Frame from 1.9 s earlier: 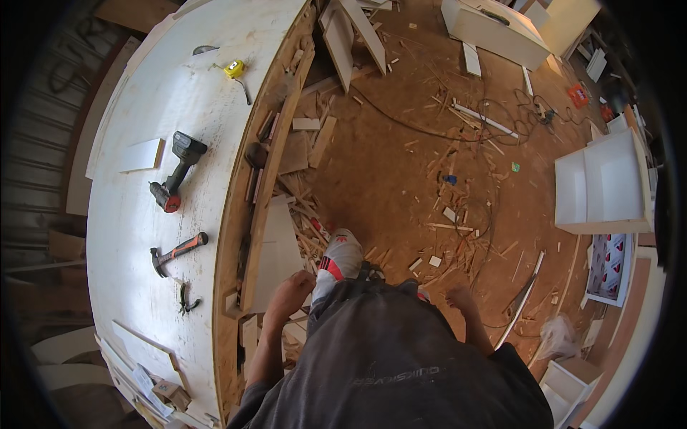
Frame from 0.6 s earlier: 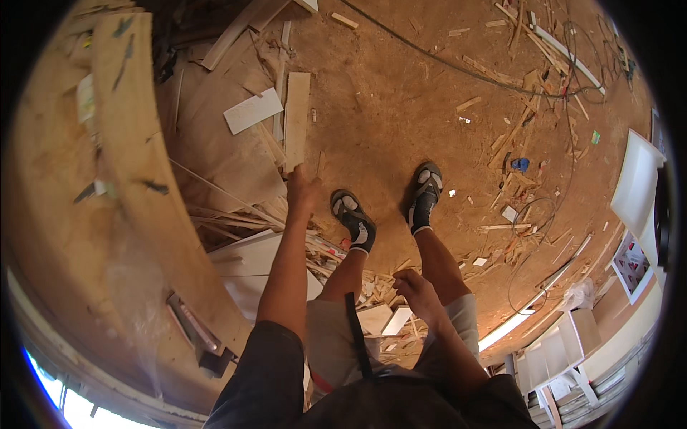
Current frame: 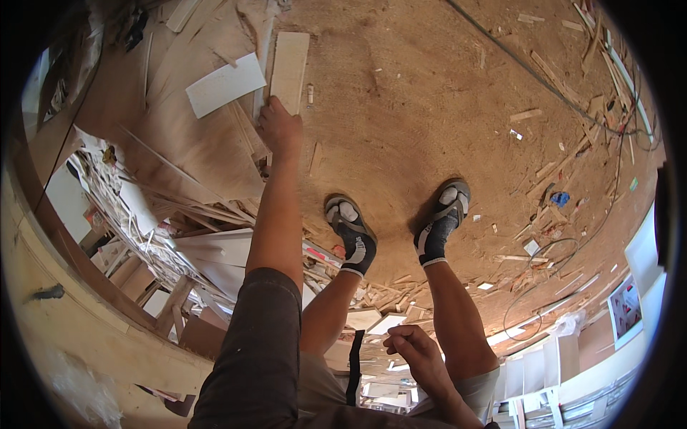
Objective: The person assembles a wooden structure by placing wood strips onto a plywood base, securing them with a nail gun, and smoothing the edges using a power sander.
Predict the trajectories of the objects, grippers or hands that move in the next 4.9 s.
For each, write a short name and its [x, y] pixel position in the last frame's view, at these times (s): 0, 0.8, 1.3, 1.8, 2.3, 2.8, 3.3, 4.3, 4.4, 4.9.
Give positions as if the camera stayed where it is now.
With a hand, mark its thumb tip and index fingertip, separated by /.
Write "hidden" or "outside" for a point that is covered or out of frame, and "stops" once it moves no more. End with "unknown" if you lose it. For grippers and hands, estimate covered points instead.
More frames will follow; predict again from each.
white-faced plywood strip: hidden hidden hidden hidden hidden [169, 54] [171, 53] [199, 70] [194, 71] [371, 166]
wide white-faced plywood board: [288, 73] [365, 119] stops
left hand: [297, 115]/[273, 98] [270, 171]/[254, 172] [250, 205]/[229, 185] [276, 217]/[251, 197] [233, 75]/[216, 59] outside [233, 13]/[209, 2] [239, 54]/[242, 63] [229, 60]/[232, 66] [357, 300]/[365, 279]
right hand: [397, 339]/[390, 333] [395, 340]/[390, 335] [395, 338]/[390, 333] [383, 336]/[376, 329] [453, 211]/[450, 199] [442, 67]/[452, 46] [442, 71]/[451, 49] [472, 114]/[475, 99] [476, 150]/[480, 134] [444, 298]/[440, 265]

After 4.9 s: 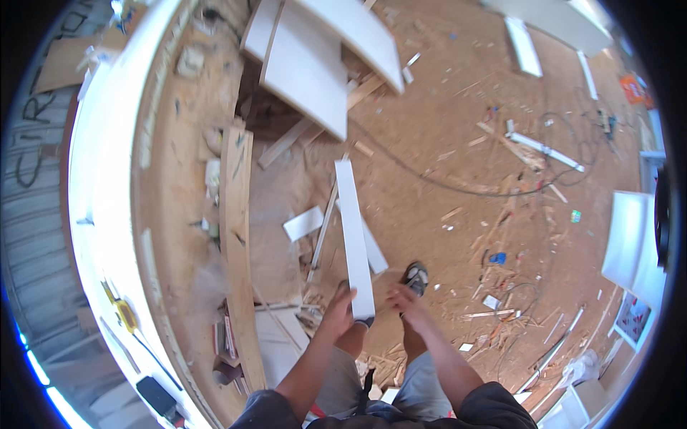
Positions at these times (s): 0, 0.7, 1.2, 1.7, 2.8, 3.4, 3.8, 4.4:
white-faced plywood strip: [354, 238] [356, 408] hidden outside [268, 227] [246, 287] [288, 181] [266, 171]
yellow tape measure: [124, 314] [124, 314] [124, 314] [124, 314] [124, 314] [133, 305] [144, 328] [136, 337]
left hand: [353, 289]/[356, 285] [251, 410]/[385, 373] unknown
right hand: [394, 293]/[392, 285] outside/[398, 408] outside outside [479, 355]/[508, 271] [401, 387]/[433, 306] [386, 377]/[449, 300] [377, 327]/[420, 264]

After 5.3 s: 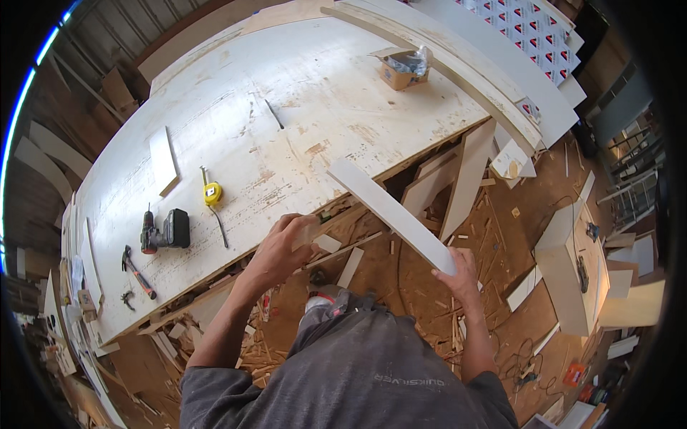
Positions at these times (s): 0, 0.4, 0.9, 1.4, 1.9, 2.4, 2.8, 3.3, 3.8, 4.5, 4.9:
white-faced plywood strip: [395, 214] [320, 172] [342, 165] [330, 163] [305, 151] [307, 151] [292, 154] [286, 153] [286, 153] [299, 146] [290, 154]
left hand: [314, 247]/[311, 216] [254, 186]/[249, 170] [261, 168]/[256, 156] [274, 193]/[262, 170] [254, 187]/[245, 169] [250, 188]/[244, 168] [243, 192]/[236, 174] [234, 195]/[228, 176] [238, 196]/[229, 177] [240, 189]/[230, 169] [246, 191]/[236, 172]
right hand: [435, 273]/[450, 249] [368, 186]/[366, 158] [388, 194]/[391, 167] [382, 165]/[372, 146] [389, 145]/[390, 130] [384, 188]/[382, 186] [374, 174]/[379, 170] [360, 177]/[365, 177] [381, 172]/[388, 166] [355, 139]/[350, 123] [344, 134]/[334, 118]

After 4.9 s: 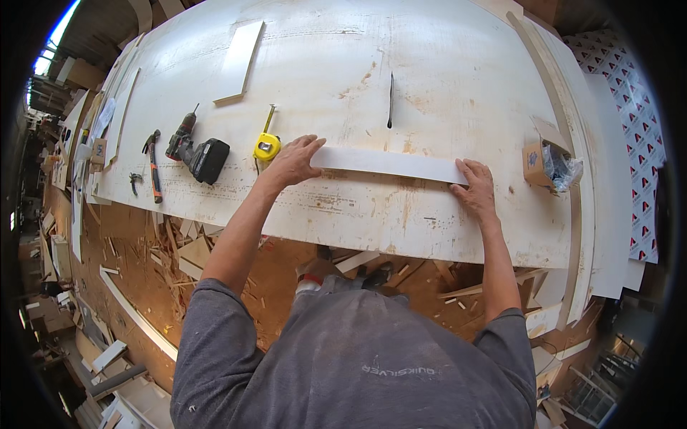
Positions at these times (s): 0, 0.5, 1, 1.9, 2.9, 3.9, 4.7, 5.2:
white-faced plywood strip: [389, 163] [396, 135] [395, 123] [343, 98] [367, 258] [461, 390] outside outside
short white plywood offcut: hidden hidden hidden [453, 113] [516, 160] [516, 160] hidden hidden
left hand: [316, 167]/[319, 135] [334, 141]/[336, 116] [335, 128]/[336, 104] [329, 115]/[322, 96] [354, 272]/[352, 271] [454, 392]/[451, 390] outside outside
right hand: [455, 186]/[460, 160] [455, 159]/[458, 133] [453, 145]/[458, 120] [469, 138]/[484, 122] [465, 244]/[471, 237] [411, 394]/[415, 387] outside outside

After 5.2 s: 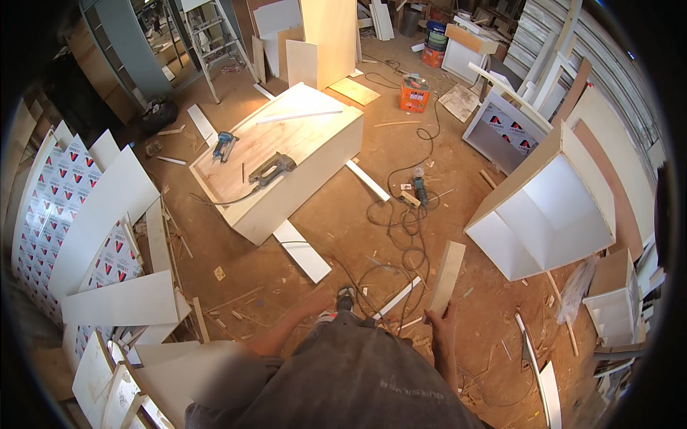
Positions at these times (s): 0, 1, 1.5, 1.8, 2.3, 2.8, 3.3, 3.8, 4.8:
white-faced plywood strip: [445, 281] [410, 112] [368, 90] [352, 85] [332, 89] [315, 94] [312, 94] stops
left hand: [336, 301]/[334, 292] [341, 220]/[340, 228] [333, 166]/[334, 173] [310, 125]/[310, 131] [309, 146]/[309, 152] [375, 134]/[379, 143] [329, 105]/[329, 114] [334, 106]/[334, 114] [316, 90]/[305, 89]
right hand: [430, 309]/[443, 294] [416, 129]/[417, 122] [376, 101]/[379, 98] [359, 93]/[362, 91] [340, 92]/[343, 90] [321, 98]/[324, 95] stops

